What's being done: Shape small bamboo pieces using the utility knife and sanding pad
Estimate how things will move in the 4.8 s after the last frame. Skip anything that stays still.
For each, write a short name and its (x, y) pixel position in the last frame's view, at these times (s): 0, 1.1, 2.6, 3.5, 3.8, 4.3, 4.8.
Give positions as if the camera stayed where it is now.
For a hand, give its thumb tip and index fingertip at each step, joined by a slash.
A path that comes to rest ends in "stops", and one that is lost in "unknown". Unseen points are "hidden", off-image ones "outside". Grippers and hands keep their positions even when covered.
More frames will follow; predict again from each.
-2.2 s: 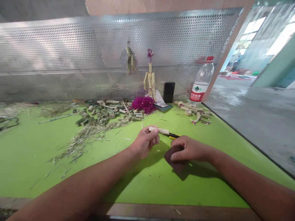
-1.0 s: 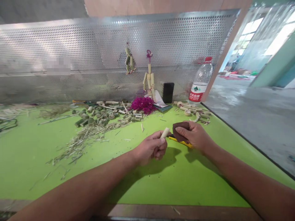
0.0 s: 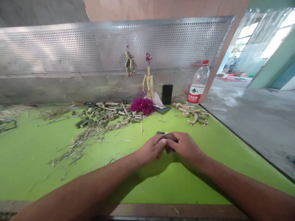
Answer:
short pale bamboo tube: (165, 134) (163, 141) (162, 141) (164, 139) (163, 142) (162, 142) (163, 140)
dark brown sanding pad: (171, 142) (172, 138) (173, 137) (174, 136) (171, 139) (171, 141) (175, 134)
left hand: (168, 139)/(169, 144) (169, 143)/(168, 146) (169, 146)/(166, 145) (167, 139)/(169, 143) (168, 143)/(169, 144) (168, 143)/(168, 142) (167, 146)/(168, 143)
right hand: (165, 137)/(167, 141) (168, 133)/(167, 135) (167, 137)/(173, 143) (170, 132)/(175, 138) (168, 136)/(174, 142) (167, 136)/(174, 142) (170, 133)/(178, 139)

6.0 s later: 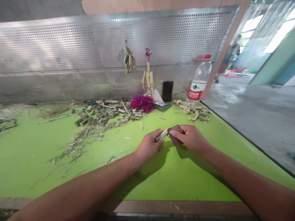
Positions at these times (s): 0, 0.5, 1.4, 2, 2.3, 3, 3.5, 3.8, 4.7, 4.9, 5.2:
short pale bamboo tube: (162, 134) (161, 134) (160, 133) (155, 126) (154, 125) (158, 129) (157, 128) (158, 128) (159, 128) (160, 131) (163, 133)
dark brown sanding pad: (176, 134) (174, 136) (178, 131) (179, 128) stops
black and yellow utility knife: (160, 130) (160, 130) (160, 130) (172, 134) (176, 130) (173, 130) (173, 130) (172, 131) (171, 133) (180, 129) (177, 134)
left hand: (164, 140)/(166, 133) (164, 139)/(165, 133) (164, 138)/(164, 132) (155, 127)/(158, 124) (157, 129)/(157, 126) (162, 133)/(163, 128) (161, 132)/(163, 131) (157, 128)/(161, 135) (157, 128)/(161, 136) (162, 133)/(165, 129) (168, 139)/(167, 136)
right hand: (171, 131)/(180, 137) (170, 133)/(177, 140) (173, 128)/(179, 134) (172, 135)/(170, 131) (176, 135)/(174, 132) (171, 132)/(175, 139) (172, 133)/(167, 124) (171, 134)/(166, 127) (171, 135)/(167, 134) (171, 134)/(177, 136) (169, 137)/(169, 137)

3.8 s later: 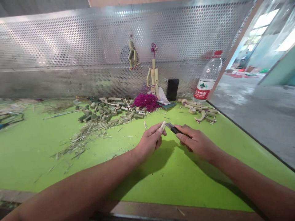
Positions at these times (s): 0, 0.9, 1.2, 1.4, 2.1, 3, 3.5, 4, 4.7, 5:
short pale bamboo tube: (162, 128) (163, 128) (164, 131) (168, 133) (170, 137) (171, 137) (171, 137) (172, 137) (167, 133) (169, 134)
black and yellow utility knife: (177, 131) (177, 133) (186, 130) (183, 134) (185, 137) (184, 135) (184, 136) (186, 137) (187, 135) (186, 134)
left hand: (162, 127)/(166, 135) (161, 127)/(166, 136) (166, 133)/(169, 128) (174, 140)/(172, 137) (177, 144)/(173, 140) (176, 144)/(174, 140) (175, 144)/(175, 141) (173, 144)/(174, 141) (174, 141)/(171, 137) (176, 142)/(173, 137)
right hand: (177, 134)/(170, 126) (177, 135)/(172, 134) (176, 135)/(182, 137) (175, 138)/(174, 138) (173, 139)/(174, 140) (175, 138)/(178, 141) (175, 138)/(180, 143) (177, 140)/(180, 145) (177, 137)/(180, 140) (174, 137)/(175, 135)

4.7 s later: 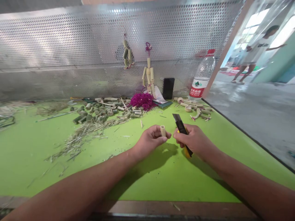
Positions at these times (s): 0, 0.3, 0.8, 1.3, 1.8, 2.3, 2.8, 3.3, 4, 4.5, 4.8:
short pale bamboo tube: (163, 131) (165, 132) (167, 135) (168, 137) (166, 134) (167, 136) stops
left hand: (170, 139)/(167, 136) (172, 140)/(168, 135) (176, 145)/(171, 141) (175, 146)/(171, 142) (173, 142)/(170, 139) stops
right hand: (173, 135)/(176, 138) (170, 135)/(171, 133) (171, 136)/(173, 139) (172, 137)/(180, 142) (172, 135)/(171, 135) (171, 136)/(172, 138) (172, 137)/(175, 140) stops

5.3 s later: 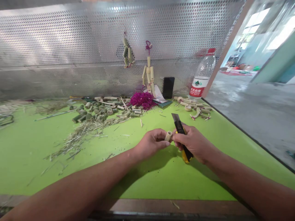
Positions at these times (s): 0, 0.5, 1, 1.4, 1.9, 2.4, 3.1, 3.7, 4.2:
short pale bamboo tube: (168, 136) (165, 132) (155, 124) (156, 124) (164, 131) (165, 132) (147, 119) (153, 122) (155, 124)
black and yellow utility knife: (182, 136) (182, 136) (194, 127) (182, 127) (180, 133) (180, 133) (184, 131) (180, 129) (179, 126)
left hand: (172, 144)/(170, 141) (171, 139)/(168, 136) (158, 124)/(157, 123) (159, 124)/(159, 122) (169, 138)/(168, 135) (170, 140)/(169, 137) (148, 119)/(149, 118) (156, 122)/(155, 122) (159, 125)/(158, 124)
right hand: (172, 139)/(175, 138) (174, 138)/(178, 139) (182, 124)/(181, 126) (176, 123)/(174, 124) (168, 132)/(170, 136) (168, 135)/(174, 140) (171, 127)/(179, 134) (179, 122)/(177, 126) (177, 122)/(174, 121)

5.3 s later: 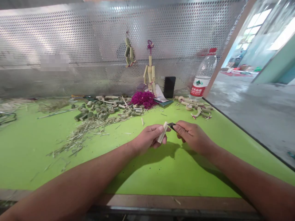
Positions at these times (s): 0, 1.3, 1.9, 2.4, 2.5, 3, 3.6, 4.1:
black and yellow utility knife: (174, 126) (173, 128) (172, 129) (180, 126) (178, 127) (172, 131) stops
left hand: (164, 127)/(171, 132) (165, 128)/(166, 134) (167, 130)/(167, 136) (160, 125)/(166, 130) (160, 125)/(166, 129) (161, 124)/(167, 127) (169, 135)/(172, 129) (169, 134)/(173, 130)
right hand: (174, 126)/(179, 135) (173, 129)/(179, 138) (173, 129)/(180, 138) (174, 128)/(177, 134) (174, 129)/(172, 130) (169, 134)/(168, 134) stops

